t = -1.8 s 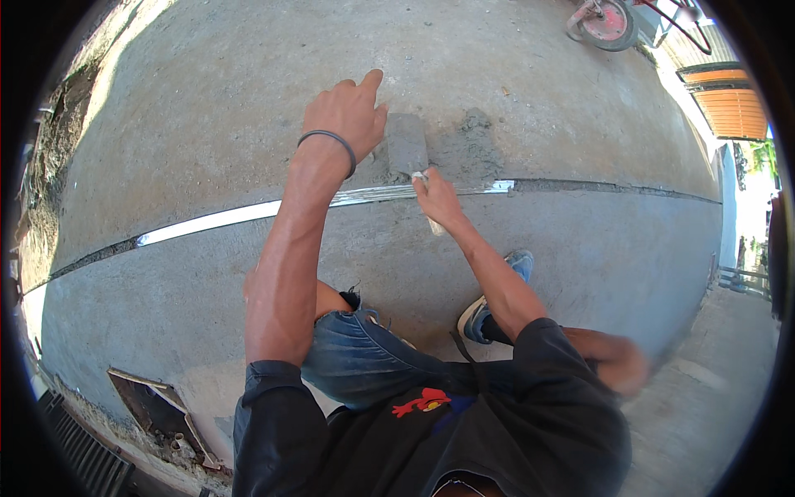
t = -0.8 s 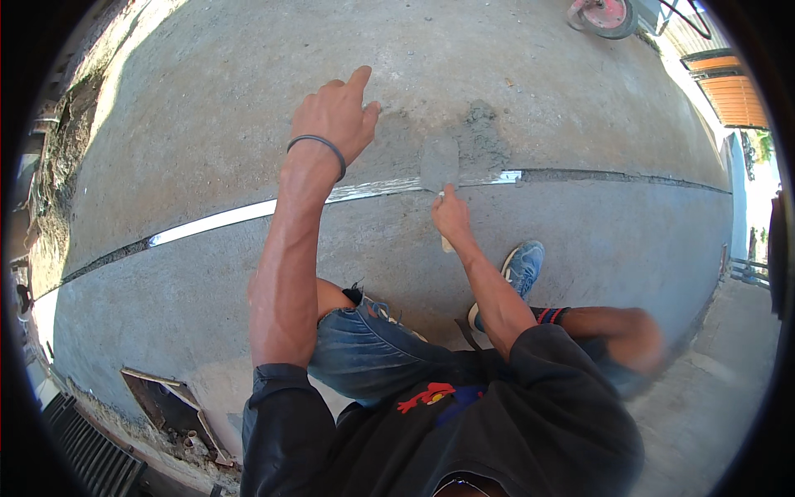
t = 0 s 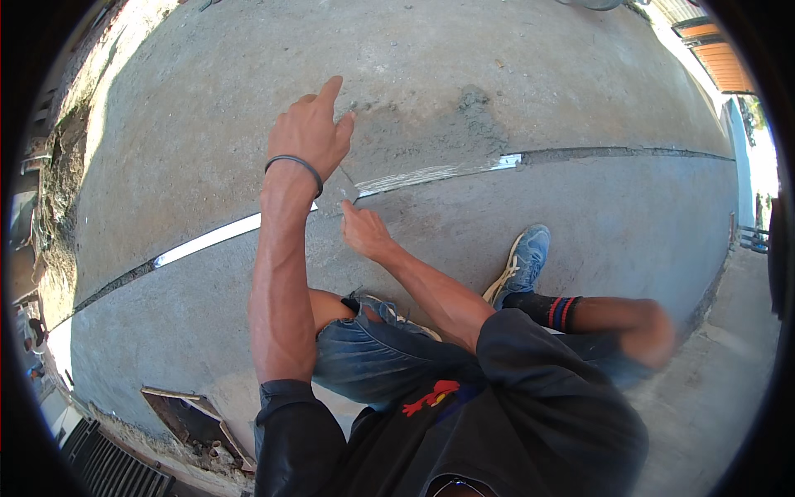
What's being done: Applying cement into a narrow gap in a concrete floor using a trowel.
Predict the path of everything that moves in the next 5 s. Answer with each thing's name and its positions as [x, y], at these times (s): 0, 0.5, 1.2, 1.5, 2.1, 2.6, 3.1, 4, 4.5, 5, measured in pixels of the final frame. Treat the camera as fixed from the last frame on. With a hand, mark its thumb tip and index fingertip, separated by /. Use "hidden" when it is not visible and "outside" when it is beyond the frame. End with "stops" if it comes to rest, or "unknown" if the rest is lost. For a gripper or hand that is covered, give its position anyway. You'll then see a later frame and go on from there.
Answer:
steel trowel with pale wooden handle: [337, 186] [354, 175] [455, 122] [487, 135] [397, 168] [473, 153] [388, 170] [490, 157] [341, 188] [461, 164]
right hand: [356, 216]/[361, 205] [373, 205]/[378, 194] [463, 145]/[472, 145] [484, 162]/[494, 163] [413, 201]/[416, 191] [481, 181]/[489, 173] [412, 201]/[421, 197] [490, 181]/[497, 176] [367, 208]/[372, 202] [462, 193]/[471, 191]

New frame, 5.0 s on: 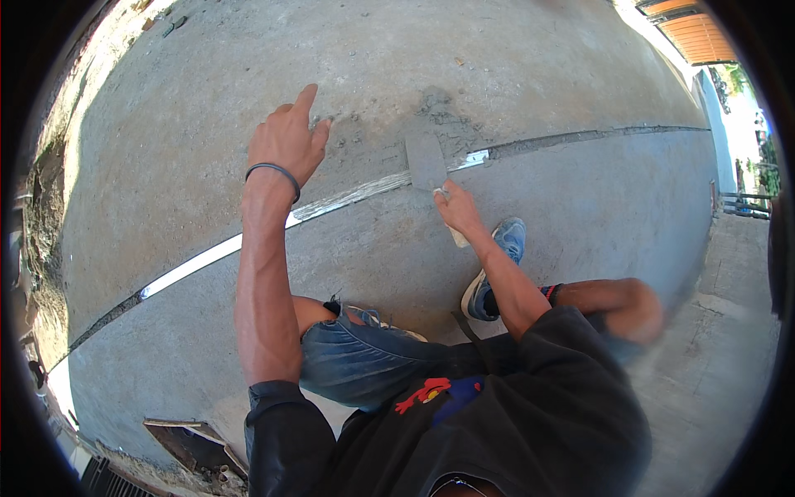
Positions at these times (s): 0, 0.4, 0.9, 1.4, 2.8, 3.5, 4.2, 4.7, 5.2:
steel trowel with pale wooden handle: [427, 165] [438, 161] [379, 109] [367, 120] [437, 40] [441, 50] [436, 52] [437, 53] [459, 35]
left hand: [321, 124]/[306, 89] [315, 124]/[300, 89] [302, 123]/[284, 89] [288, 132]/[273, 102] [258, 267]/[212, 225] [261, 271]/[216, 229] [263, 270]/[218, 231] [263, 269]/[218, 231] [221, 283]/[178, 241]
right hand: [431, 194]/[441, 191] [443, 192]/[451, 188] [403, 122]/[410, 114] [397, 125]/[384, 116] [464, 52]/[466, 41] [468, 62]/[471, 50] [467, 62]/[468, 49] [467, 64]/[467, 49] [484, 53]/[494, 48]

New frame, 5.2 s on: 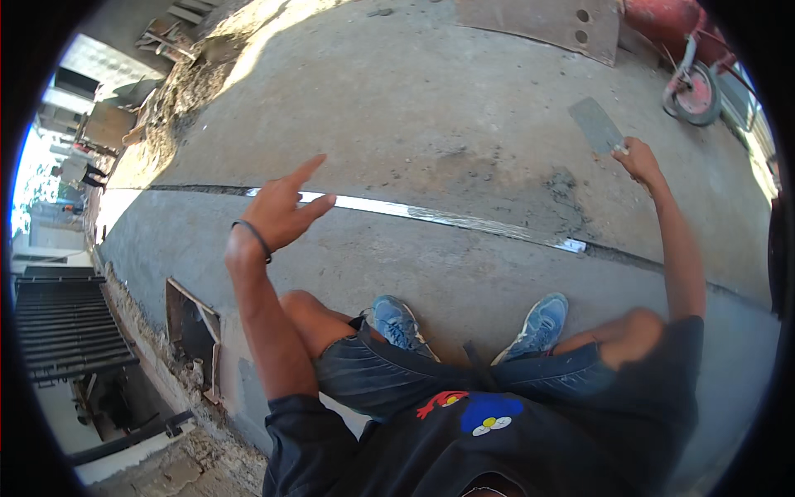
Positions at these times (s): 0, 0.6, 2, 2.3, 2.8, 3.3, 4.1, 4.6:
steel trowel with pale wooden handle: [600, 130] [624, 246] [582, 217] [561, 203] [577, 187] [495, 188] [443, 181] [577, 189]
left hand: [331, 199]/[320, 157] [352, 248]/[366, 251] [374, 272]/[379, 263] [366, 275]/[377, 257] [371, 261]/[376, 249] [366, 271]/[373, 253] [401, 279]/[400, 259] [397, 277]/[399, 258]
right hand: [615, 154]/[625, 154] [613, 278]/[618, 276] [596, 245]/[598, 234] [576, 241]/[577, 225] [576, 225]/[581, 214] [504, 218]/[505, 221] [452, 206]/[454, 213] [567, 214]/[564, 215]

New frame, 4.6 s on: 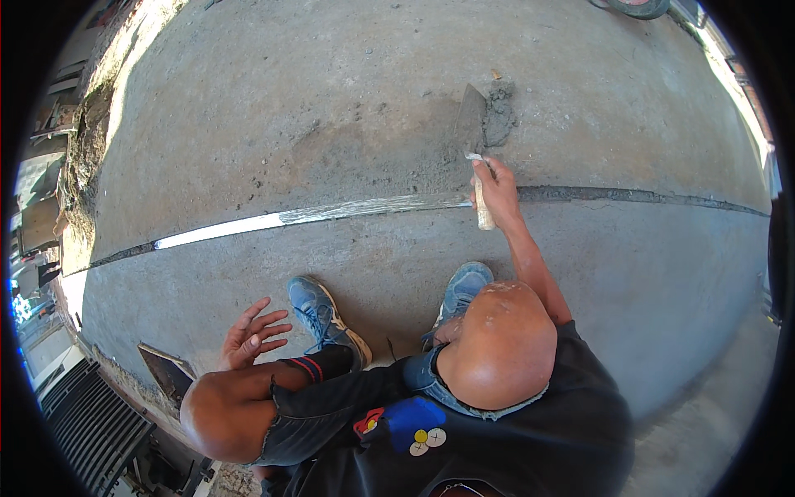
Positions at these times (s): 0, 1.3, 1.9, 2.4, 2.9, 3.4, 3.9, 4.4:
steel trowel with pale wooden handle: [473, 127] [427, 133] [357, 137] [488, 105] [507, 94] [393, 167] [403, 145] [406, 147]
left hand: [257, 336]/[266, 298] [266, 337]/[272, 295] [270, 333]/[275, 292] [287, 322]/[290, 279] [285, 324]/[286, 281] [278, 325]/[280, 283] [273, 336]/[275, 293] [274, 336]/[275, 292]
right hand: [464, 165]/[465, 162] [437, 174]/[442, 169] [400, 162]/[403, 151] [513, 138]/[517, 129] [509, 121]/[502, 128] [437, 169]/[439, 156] [438, 150]/[439, 139] [449, 148]/[452, 137]

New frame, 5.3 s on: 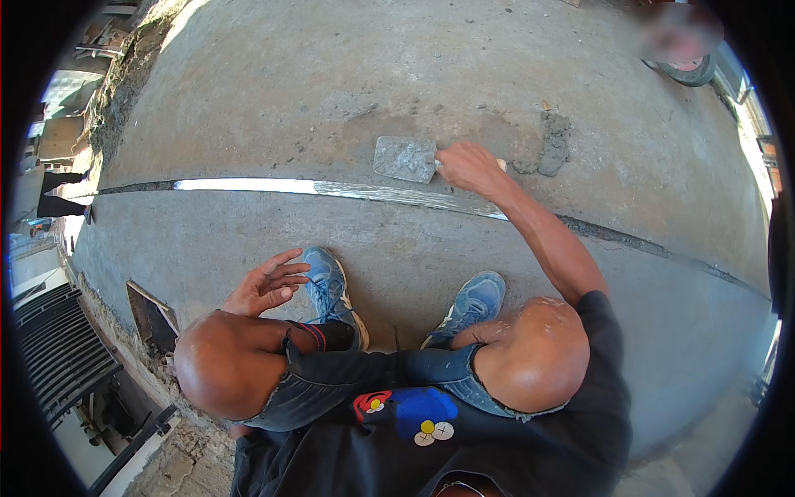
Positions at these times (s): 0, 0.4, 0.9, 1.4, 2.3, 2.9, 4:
steel trowel with pale wooden handle: [410, 160] [464, 165] [406, 168] [504, 168] [491, 171] [565, 189] [578, 218]
right hand: [448, 164]/[450, 162] [500, 170]/[499, 167] [446, 173]/[447, 170] [541, 188]/[539, 175] [535, 187]/[535, 175] [597, 211]/[598, 199] [601, 252]/[609, 242]

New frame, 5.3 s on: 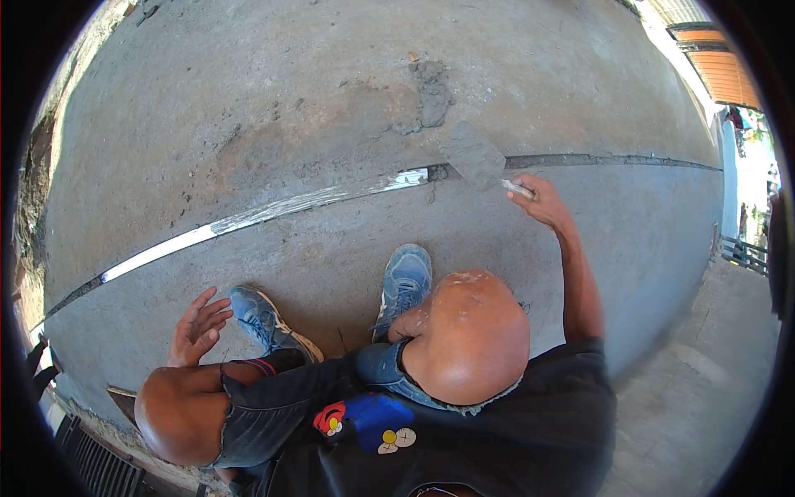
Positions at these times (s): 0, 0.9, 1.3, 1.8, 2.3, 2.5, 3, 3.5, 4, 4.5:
steel trowel with pale wooden handle: [478, 159] [458, 58] [411, 87] [494, 128] [444, 77] [476, 88] [453, 116] [447, 75] [498, 120] [400, 89]
left hand: [216, 332]/[212, 288] [211, 332]/[206, 289] [210, 323]/[210, 282] [217, 325]/[218, 300] [216, 327]/[209, 301] [219, 329]/[215, 304] [212, 320]/[209, 276] stops
right hand: [510, 194]/[515, 187] [484, 97]/[484, 80] [457, 116]/[450, 98] [459, 145]/[477, 146] [445, 139]/[455, 118] [453, 141]/[471, 130] [420, 141]/[439, 139] [433, 136]/[449, 121] [474, 145]/[483, 147] [396, 124]/[405, 119]

